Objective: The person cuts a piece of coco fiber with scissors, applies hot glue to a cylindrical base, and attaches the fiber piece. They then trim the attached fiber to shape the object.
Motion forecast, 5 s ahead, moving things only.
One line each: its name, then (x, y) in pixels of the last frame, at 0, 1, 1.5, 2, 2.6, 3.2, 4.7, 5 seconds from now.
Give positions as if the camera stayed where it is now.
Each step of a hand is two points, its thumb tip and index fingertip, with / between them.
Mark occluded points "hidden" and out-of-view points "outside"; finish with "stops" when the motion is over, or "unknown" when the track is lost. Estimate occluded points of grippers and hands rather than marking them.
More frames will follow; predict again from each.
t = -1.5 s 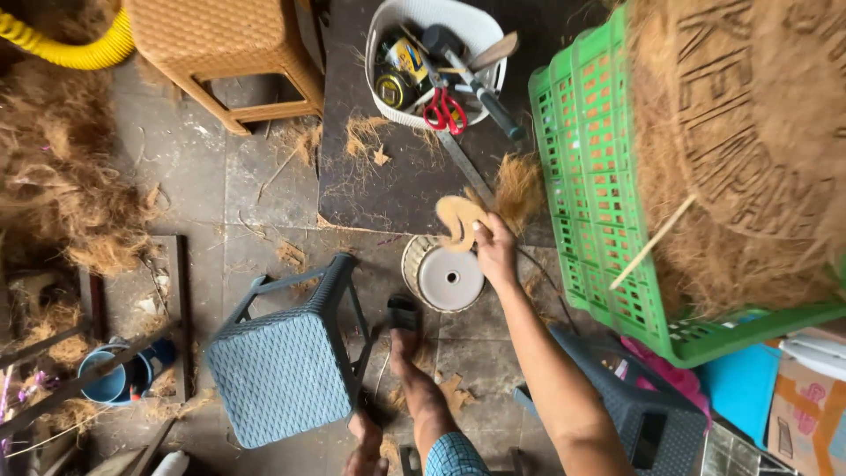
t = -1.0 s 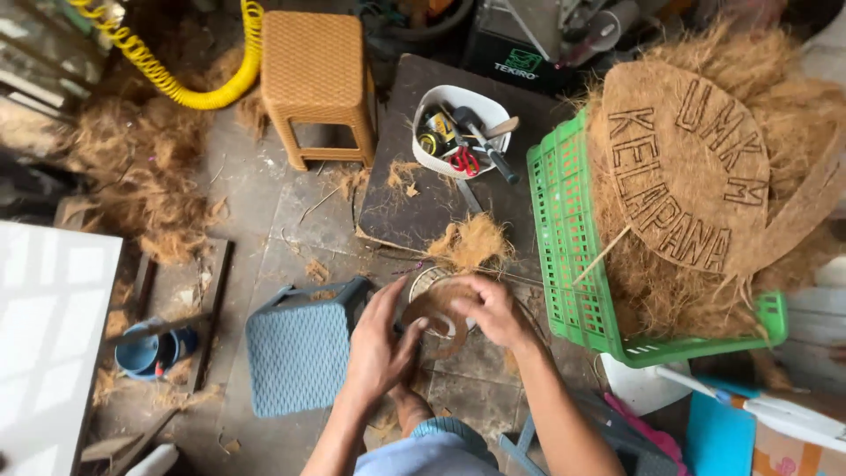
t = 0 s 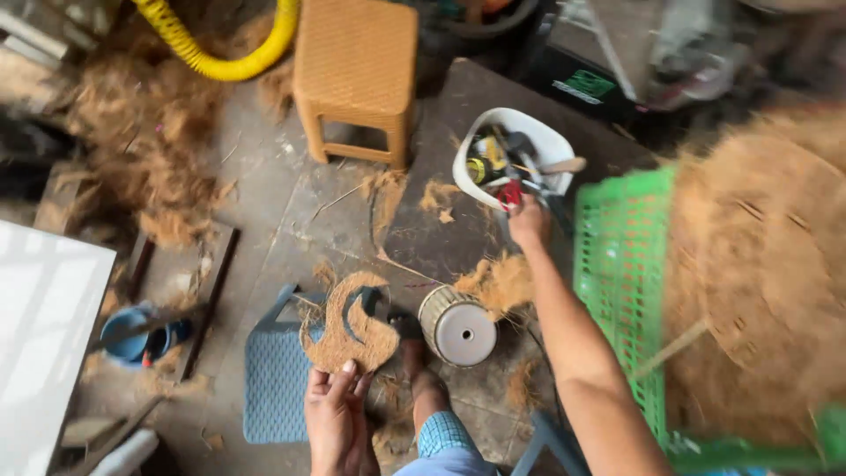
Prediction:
flat coco fiber piece: (348, 333) (294, 313) (324, 299) (387, 254) (480, 245) (484, 252) (533, 306) (529, 305)
red-handled scissors: (510, 189) (420, 425) (435, 405) (477, 386) (527, 374) (530, 356) (563, 369) (562, 372)
left hand: (351, 365)/(337, 355) (304, 355)/(295, 366) (336, 339)/(316, 356) (399, 297)/(357, 327) (488, 287)/(442, 313) (497, 289)/(458, 309) (529, 331)/(526, 331) (530, 336)/(529, 321)
right hand: (518, 207)/(519, 200) outside/(438, 450) (452, 463)/(450, 431) (488, 452)/(486, 415) (521, 434)/(526, 400) (519, 422)/(535, 397) (559, 435)/(567, 402) (556, 437)/(567, 407)

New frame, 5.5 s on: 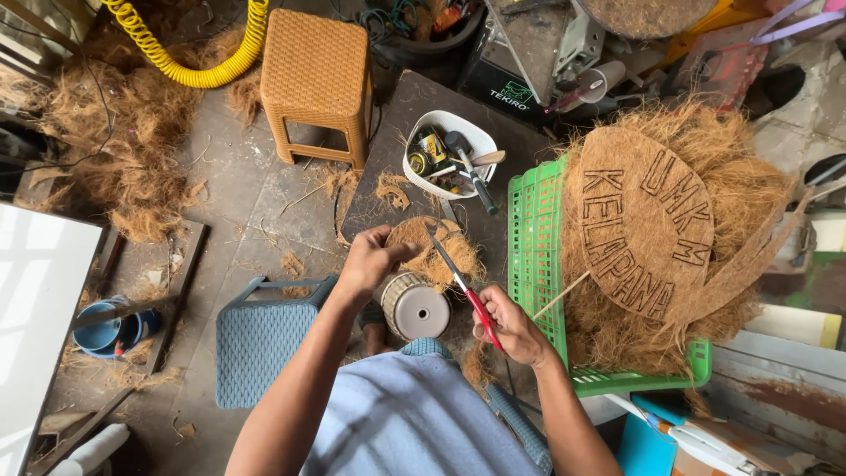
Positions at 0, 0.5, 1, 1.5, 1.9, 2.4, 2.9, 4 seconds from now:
flat coco fiber piece: (411, 238) (402, 236) (394, 244) (398, 251) (364, 263) (266, 300) (116, 434) outside
red-handled scissors: (465, 287) (450, 288) (439, 286) (442, 284) (451, 254) (362, 301) (271, 395) outside
left hand: (413, 250)/(408, 250) (404, 245)/(400, 249) (398, 250)/(394, 254) (405, 260)/(403, 263) (362, 270)/(362, 267) (261, 309)/(262, 308) (118, 447)/(119, 439) outside
right hand: (469, 332)/(476, 310) (453, 332)/(455, 312) (443, 333)/(451, 314) (440, 328)/(452, 311) (452, 285)/(462, 277) (381, 334)/(379, 312) (311, 422)/(300, 401) outside

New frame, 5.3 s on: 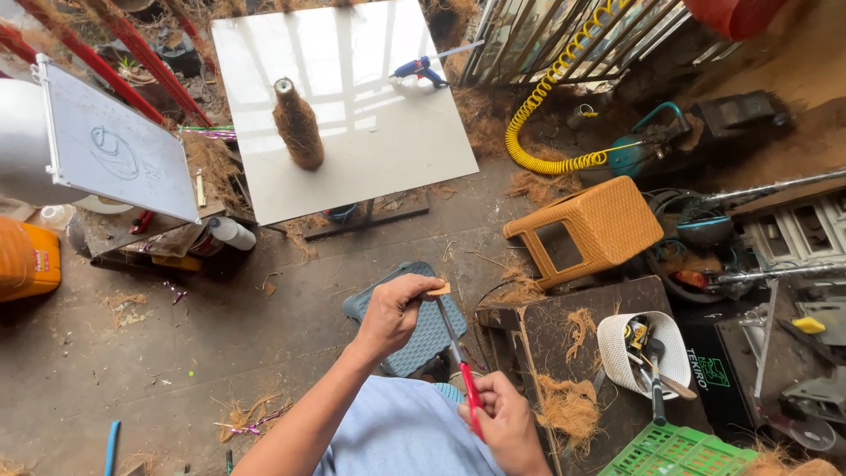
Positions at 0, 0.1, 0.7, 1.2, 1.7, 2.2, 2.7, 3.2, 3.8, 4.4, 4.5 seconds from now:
flat coco fiber piece: (438, 290) (436, 289) (407, 275) (357, 269) (334, 274) (333, 271) (331, 283) (307, 268) (196, 174) (254, 157) (269, 153)
red-handled scissors: (460, 360) (456, 364) (455, 345) (395, 352) (364, 355) (371, 338) (400, 359) (345, 338) (218, 244) (392, 153) (401, 139)
left hand: (415, 302)/(442, 285) (414, 302)/(442, 287) (392, 287)/(407, 271) (342, 287)/(353, 268) (310, 295)/(329, 276) (314, 289)/(333, 272) (323, 288)/(324, 283) (282, 281)/(296, 269) (174, 191)/(187, 175) (246, 158)/(246, 156) (261, 152)/(262, 152)
right hand: (460, 411)/(467, 394) (472, 403)/(470, 395) (460, 389)/(468, 364) (437, 380)/(408, 384) (387, 385)/(389, 391) (367, 385)/(385, 369) (404, 408)/(413, 392) (355, 380)/(369, 372) (241, 265)/(242, 280) (386, 176)/(398, 173) (399, 162)/(409, 157)

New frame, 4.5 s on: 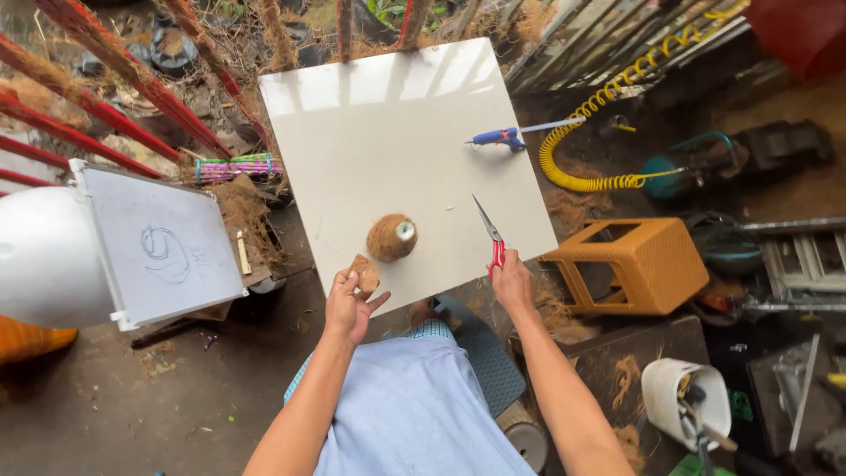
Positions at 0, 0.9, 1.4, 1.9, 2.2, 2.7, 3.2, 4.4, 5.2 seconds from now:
flat coco fiber piece: (364, 274) (377, 233) (410, 181) (413, 160) (451, 135) (471, 113) (450, 125) (413, 138) (414, 141)
red-handled scissors: (496, 239) (501, 198) stops
fiber-wrapped bottle: (391, 237) (402, 213) (431, 167) (441, 148) stops
blue hot glue gun: (498, 138) (498, 138) (498, 138) (498, 138) (498, 138) (498, 138) (497, 145) (518, 108) (522, 121)
left hand: (355, 273)/(356, 273) (369, 228)/(374, 228) (400, 173)/(405, 174) (405, 161)/(403, 161) (447, 140)/(431, 135) (463, 118)/(452, 120) (449, 134)/(435, 134) (411, 149)/(396, 150) (412, 152)/(397, 151)
right hand: (495, 267)/(504, 260) (414, 231)/(400, 176) (439, 172)/(438, 120) (482, 152)/(479, 124) (524, 179)/(521, 176) (532, 149)/(531, 157) (505, 148)/(504, 137) (529, 108)/(524, 103) (534, 124)/(527, 111)

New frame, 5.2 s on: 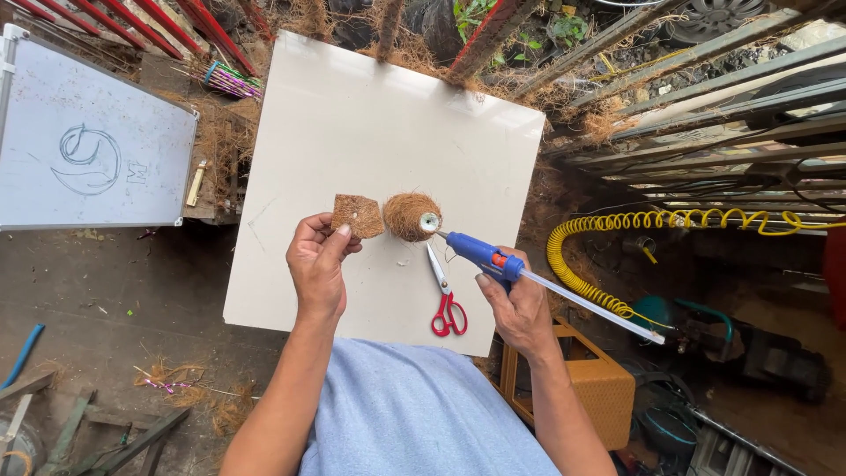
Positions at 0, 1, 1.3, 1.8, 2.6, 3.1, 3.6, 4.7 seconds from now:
flat coco fiber piece: (357, 217) (343, 219) (340, 220) (338, 221) (343, 222) (347, 222) (351, 223) (404, 219)
blue hot glue gun: (484, 257) (462, 248) (461, 251) (459, 241) (463, 234) (469, 233) (472, 234) (509, 237)
left hand: (346, 229)/(334, 216) (333, 232)/(320, 222) (330, 232)/(317, 222) (326, 234)/(313, 224) (332, 233)/(320, 224) (335, 234)/(324, 224) (339, 234)/(328, 224) (390, 229)/(379, 215)
right hand: (484, 276)/(488, 257) (465, 267)/(469, 251) (466, 269)/(470, 254) (466, 261)/(470, 247) (473, 255)/(477, 240) (478, 253)/(483, 237) (481, 255)/(486, 238) (498, 254)/(502, 246)

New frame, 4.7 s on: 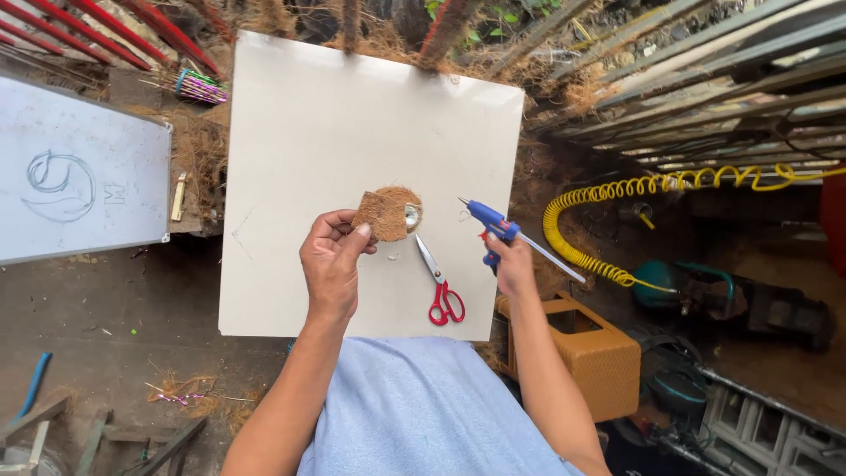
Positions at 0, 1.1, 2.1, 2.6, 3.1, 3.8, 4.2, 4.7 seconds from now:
flat coco fiber piece: (381, 216) (405, 216) stops
blue hot glue gun: (492, 222) (481, 227) (485, 206) stops
left hand: (368, 227)/(356, 213) (394, 228)/(380, 215) (397, 229)/(386, 220) (396, 229)/(387, 222) (403, 228)/(402, 224) (408, 220)/(405, 222) (402, 222)/(404, 223) (409, 236)/(409, 215)
right hand: (486, 238)/(489, 230) (475, 249)/(501, 224) (430, 223)/(431, 230) (430, 220)/(431, 230) (429, 220)/(431, 230) (418, 219)/(415, 215) (415, 219)/(411, 213) (421, 222)/(413, 208)

